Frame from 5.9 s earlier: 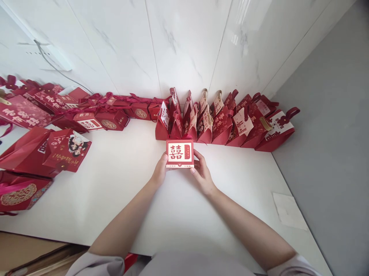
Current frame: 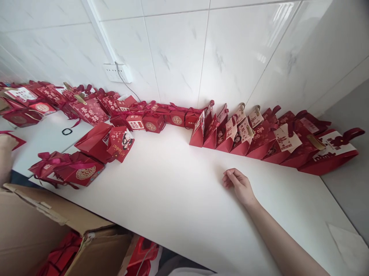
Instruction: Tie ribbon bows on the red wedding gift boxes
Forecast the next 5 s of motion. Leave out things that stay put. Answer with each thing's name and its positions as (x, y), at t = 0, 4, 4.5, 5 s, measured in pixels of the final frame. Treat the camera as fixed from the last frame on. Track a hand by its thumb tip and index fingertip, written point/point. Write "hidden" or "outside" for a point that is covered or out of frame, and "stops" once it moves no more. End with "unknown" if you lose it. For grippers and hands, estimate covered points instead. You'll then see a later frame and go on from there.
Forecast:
right hand: (228, 171)/(225, 176) (225, 179)/(222, 184) (221, 178)/(221, 185) (219, 176)/(218, 182)

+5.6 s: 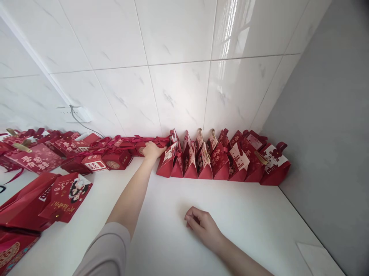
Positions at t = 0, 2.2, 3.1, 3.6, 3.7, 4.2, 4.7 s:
red petal-top gift box with bow and cord handles: (162, 145) (181, 243) stops
right hand: (188, 216)/(188, 224) (195, 214)/(194, 211) (194, 213)/(194, 212) (194, 213)/(193, 212) (194, 214)/(193, 211) (194, 214)/(193, 212) (203, 206)/(199, 206)

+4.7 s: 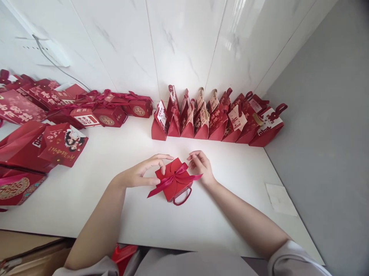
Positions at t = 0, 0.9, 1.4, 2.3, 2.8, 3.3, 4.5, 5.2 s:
red petal-top gift box with bow and cord handles: (175, 181) (176, 176) (175, 179) (170, 188) (172, 177) stops
left hand: (161, 182)/(163, 176) (166, 175)/(162, 183) (167, 168)/(173, 176) (170, 188)/(157, 178) (167, 163)/(163, 172) (166, 160)/(169, 169) (170, 173)/(158, 174) (167, 177)/(158, 172)
right hand: (194, 155)/(191, 155) (159, 203)/(155, 206) (161, 210)/(153, 196) (185, 194)/(190, 196) (189, 173)/(184, 172) (189, 183)/(184, 189) (198, 185)/(197, 193) (185, 179)/(187, 176)

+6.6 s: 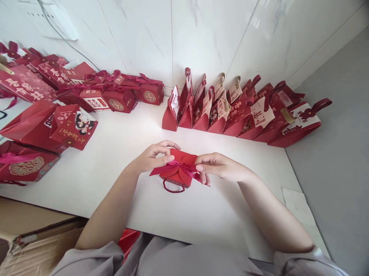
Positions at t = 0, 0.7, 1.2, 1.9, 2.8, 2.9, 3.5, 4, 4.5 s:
red petal-top gift box with bow and cord handles: (179, 169) (178, 169) (176, 167) (176, 140) (180, 142) (181, 143) (174, 138) (178, 139) (183, 140)
left hand: (175, 157)/(164, 164) (178, 162)/(163, 165) (162, 185)/(177, 143) (175, 155)/(165, 132) (177, 156)/(167, 130) (177, 157)/(168, 130) (175, 153)/(158, 126) (176, 152)/(163, 130) (180, 155)/(170, 135)
right hand: (196, 168)/(199, 175) (194, 167)/(198, 175) (201, 161)/(196, 152) (200, 149)/(198, 160) (204, 171)/(207, 180) (205, 174)/(208, 183) (201, 153)/(203, 152) (193, 158)/(190, 158) (196, 154)/(196, 158)

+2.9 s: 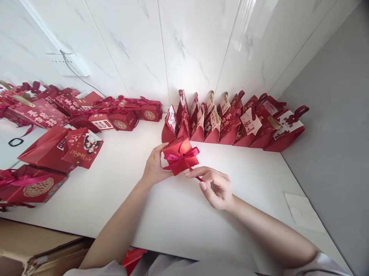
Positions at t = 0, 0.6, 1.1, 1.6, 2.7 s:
red petal-top gift box with bow and cord handles: (179, 156) (173, 151) (176, 152) (181, 153) (185, 162)
left hand: (177, 169)/(167, 145) (175, 165)/(158, 142) (176, 164)/(162, 145) (179, 167)/(168, 149) (179, 177)/(175, 147)
right hand: (201, 182)/(205, 191) (197, 163)/(199, 163) (190, 168)/(188, 169) (193, 164)/(194, 168) (192, 178)/(189, 154)

